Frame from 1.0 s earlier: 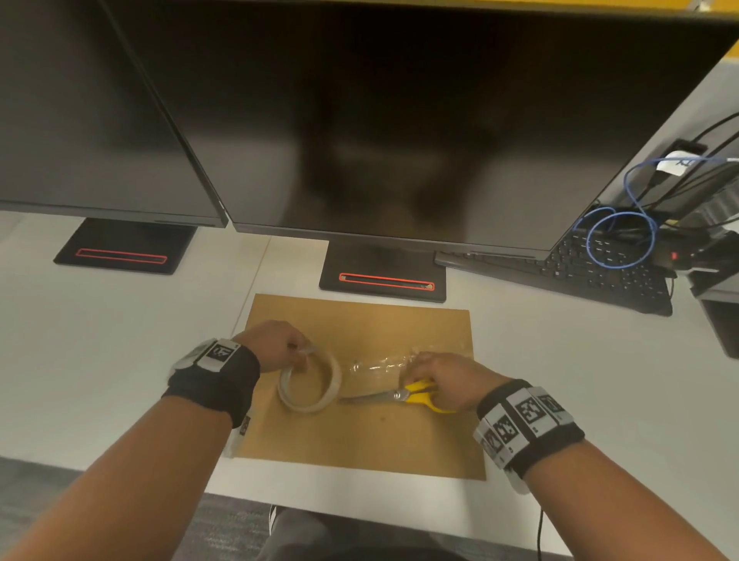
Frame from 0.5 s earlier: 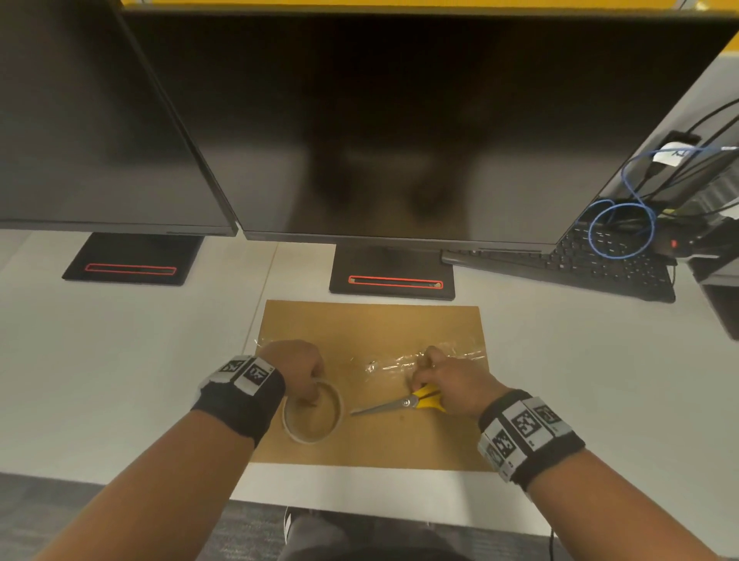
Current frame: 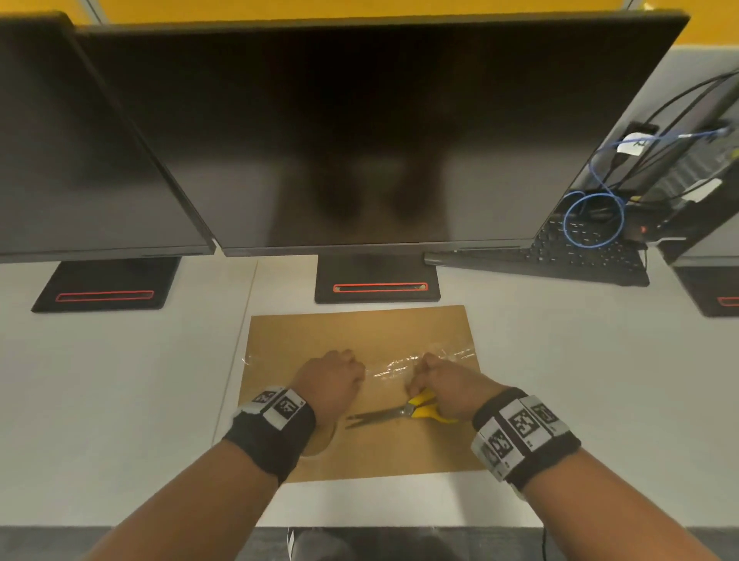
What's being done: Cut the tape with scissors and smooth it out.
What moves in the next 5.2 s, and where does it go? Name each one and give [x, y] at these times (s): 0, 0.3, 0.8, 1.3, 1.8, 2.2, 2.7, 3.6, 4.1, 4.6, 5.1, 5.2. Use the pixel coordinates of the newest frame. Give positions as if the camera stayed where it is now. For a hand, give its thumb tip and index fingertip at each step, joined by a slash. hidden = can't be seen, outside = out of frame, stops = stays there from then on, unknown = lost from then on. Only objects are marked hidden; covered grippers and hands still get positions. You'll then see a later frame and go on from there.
roll of clear tape: [314, 435] [314, 435] [314, 435] [314, 435] [314, 435] [314, 435] [314, 435] [314, 435] [314, 435] [275, 464] [312, 404] [324, 395]
left hand: [358, 377]/[359, 377] [373, 387]/[388, 364] [393, 406]/[383, 366] [397, 407]/[383, 367] [396, 407]/[383, 368] [363, 397]/[357, 364] [317, 384]/[311, 363] [292, 375]/[295, 355] [308, 370]/[327, 347] [305, 374]/[322, 355] [312, 362]/[323, 356] [313, 358]/[323, 357]
right hand: [429, 410]/[409, 401] [425, 400]/[407, 392] [390, 398]/[385, 362] [425, 376]/[427, 343] [425, 377]/[429, 344] [358, 396]/[356, 362] [355, 409]/[357, 367] [352, 407]/[358, 364] [327, 458]/[306, 435] [304, 454]/[297, 450] [337, 407]/[328, 408] [349, 399]/[339, 399]

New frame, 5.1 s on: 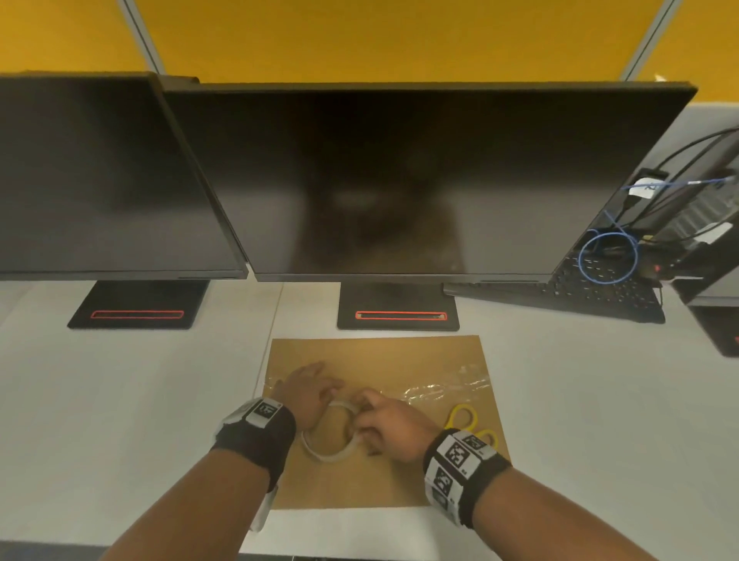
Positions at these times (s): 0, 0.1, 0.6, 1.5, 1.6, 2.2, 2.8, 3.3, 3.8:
roll of clear tape: [333, 430] [345, 421] [487, 343] [521, 349] stops
yellow-handled scissors: [445, 433] [445, 433] [445, 433] [445, 433] [445, 433] [439, 434] [548, 428] stops
left hand: [334, 388]/[344, 382] [335, 383]/[345, 383] [392, 395]/[383, 360] [412, 397]/[414, 363] [410, 394]/[414, 362] [410, 395]/[417, 364] [412, 395]/[417, 363] [413, 396]/[418, 363] [409, 392]/[409, 359]
right hand: [360, 434]/[349, 434] [371, 426]/[361, 425] [497, 364]/[490, 361] [489, 385]/[489, 369] [458, 420]/[452, 410] [441, 436]/[434, 429] [546, 430]/[544, 430] [548, 434]/[546, 431] [538, 414]/[539, 414]

